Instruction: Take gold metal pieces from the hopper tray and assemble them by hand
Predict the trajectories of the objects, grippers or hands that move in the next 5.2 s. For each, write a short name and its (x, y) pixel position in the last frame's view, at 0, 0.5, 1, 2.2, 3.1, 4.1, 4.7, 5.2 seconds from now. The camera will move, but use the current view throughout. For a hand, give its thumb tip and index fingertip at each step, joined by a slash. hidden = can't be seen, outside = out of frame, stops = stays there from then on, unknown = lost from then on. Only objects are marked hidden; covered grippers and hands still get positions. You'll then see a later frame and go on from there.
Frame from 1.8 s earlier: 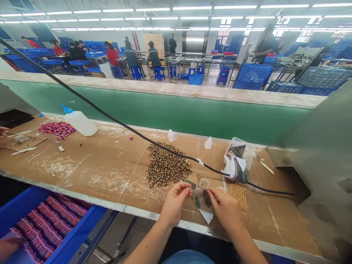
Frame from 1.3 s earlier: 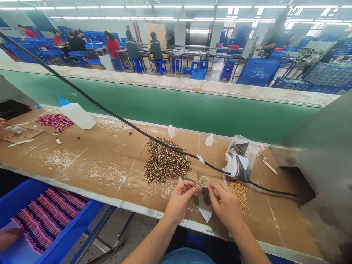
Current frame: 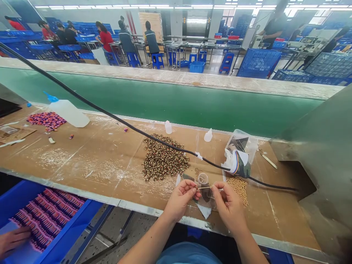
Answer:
right hand: (214, 188)/(212, 191) (213, 188)/(211, 191) (216, 190)/(214, 190) (212, 182)/(209, 183) (212, 188)/(210, 191) (214, 189)/(212, 191) (212, 188)/(209, 191) (217, 187)/(214, 188)

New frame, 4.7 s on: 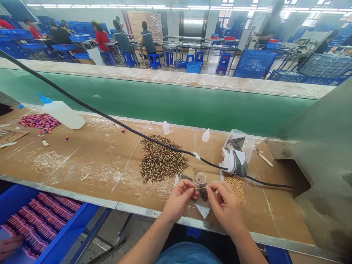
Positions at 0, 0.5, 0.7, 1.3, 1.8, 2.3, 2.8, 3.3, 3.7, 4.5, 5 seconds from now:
thin wooden glue stick: (203, 188) (208, 185) (208, 180) hidden hidden hidden hidden hidden hidden hidden hidden
small gold metal cap: (195, 188) (195, 188) (196, 188) (195, 190) (206, 203) (207, 204) (206, 203) (207, 198) (209, 197) stops
left hand: (195, 189)/(192, 188) (195, 189)/(193, 188) (196, 189)/(193, 188) (196, 191)/(192, 188) (206, 204)/(202, 202) (207, 204)/(203, 203) (206, 203)/(202, 203) (209, 200)/(204, 199) (210, 197)/(205, 197) (210, 199)/(206, 198) (210, 200)/(207, 199)
right hand: (210, 188)/(207, 191) (215, 186)/(212, 188) (213, 183)/(209, 182) (244, 202)/(241, 205) (241, 201)/(236, 202) (239, 200)/(236, 201) (240, 202)/(238, 203) (233, 201)/(230, 202) (218, 202)/(215, 201) (217, 204)/(214, 202) (217, 205)/(213, 203)

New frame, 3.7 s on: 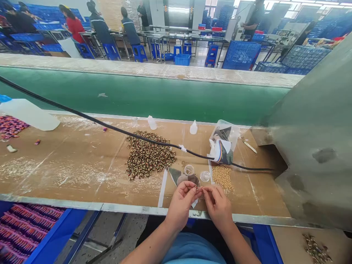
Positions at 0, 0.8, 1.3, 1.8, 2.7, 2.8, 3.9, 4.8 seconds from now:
right hand: (206, 191)/(203, 190) (205, 193)/(202, 192) (205, 194)/(201, 193) (206, 193)/(203, 194) (204, 192)/(201, 193) (205, 193)/(201, 193) (204, 193)/(201, 195) (202, 198)/(198, 192)

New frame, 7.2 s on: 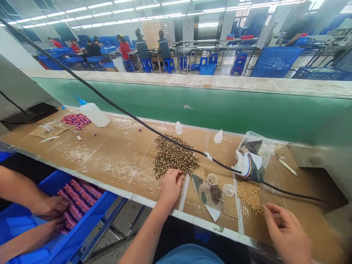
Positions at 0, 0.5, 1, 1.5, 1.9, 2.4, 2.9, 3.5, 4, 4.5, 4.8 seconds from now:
small gold metal cap: hidden hidden (191, 182) (201, 185) (205, 188) (206, 190) stops
left hand: (181, 176)/(183, 175) (179, 176)/(180, 174) (194, 183)/(191, 182) (202, 189)/(198, 185) (206, 190)/(202, 188) (208, 191)/(204, 190) stops
right hand: (268, 208)/(270, 211) (223, 192)/(220, 185) (222, 187)/(220, 184) (217, 185)/(215, 184) (219, 185)/(217, 186) (223, 191)/(220, 191) (220, 191)/(218, 192) (222, 192)/(219, 194) (223, 188)/(220, 188) (221, 183)/(219, 183) (224, 185)/(222, 186)

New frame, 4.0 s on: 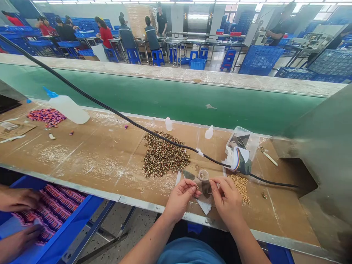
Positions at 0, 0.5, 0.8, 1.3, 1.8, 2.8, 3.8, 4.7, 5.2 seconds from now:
thin wooden glue stick: (208, 180) (207, 176) (207, 180) (205, 186) (207, 183) hidden hidden hidden hidden
small gold metal cap: (196, 187) (196, 186) (196, 187) (196, 187) (196, 187) (206, 190) (210, 195) stops
left hand: (197, 187)/(194, 186) (197, 187)/(194, 187) (196, 187)/(193, 187) (197, 187)/(194, 186) (196, 187)/(194, 186) (200, 192)/(195, 188) (208, 194)/(202, 192) stops
right hand: (213, 182)/(209, 182) (210, 178)/(208, 177) (213, 180)/(211, 180) (211, 186)/(209, 189) (214, 184)/(211, 185) (252, 206)/(247, 208) (213, 199)/(210, 198) stops

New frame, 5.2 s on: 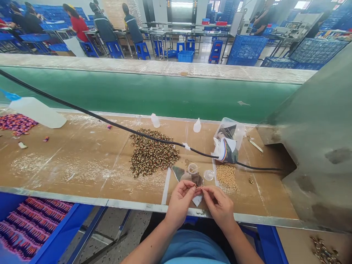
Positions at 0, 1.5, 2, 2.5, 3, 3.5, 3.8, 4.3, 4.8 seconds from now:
small gold metal cap: (197, 188) (199, 189) (200, 191) (199, 193) (242, 186) (245, 185) stops
small gold metal cap: hidden hidden hidden hidden hidden hidden hidden (177, 174) (185, 179)
left hand: (197, 188)/(193, 187) (200, 189)/(196, 189) (200, 191)/(196, 190) (199, 191)/(196, 191) (196, 189)/(193, 188) (161, 169)/(162, 168) (161, 169)/(164, 170) (177, 174)/(176, 174) (186, 179)/(184, 178)
right hand: (205, 191)/(202, 190) (204, 192)/(201, 192) (204, 194)/(201, 193) (205, 196)/(201, 194) (243, 189)/(245, 191) (237, 185)/(239, 185) (212, 180)/(210, 180) (199, 167)/(197, 169) (200, 172)/(199, 173)

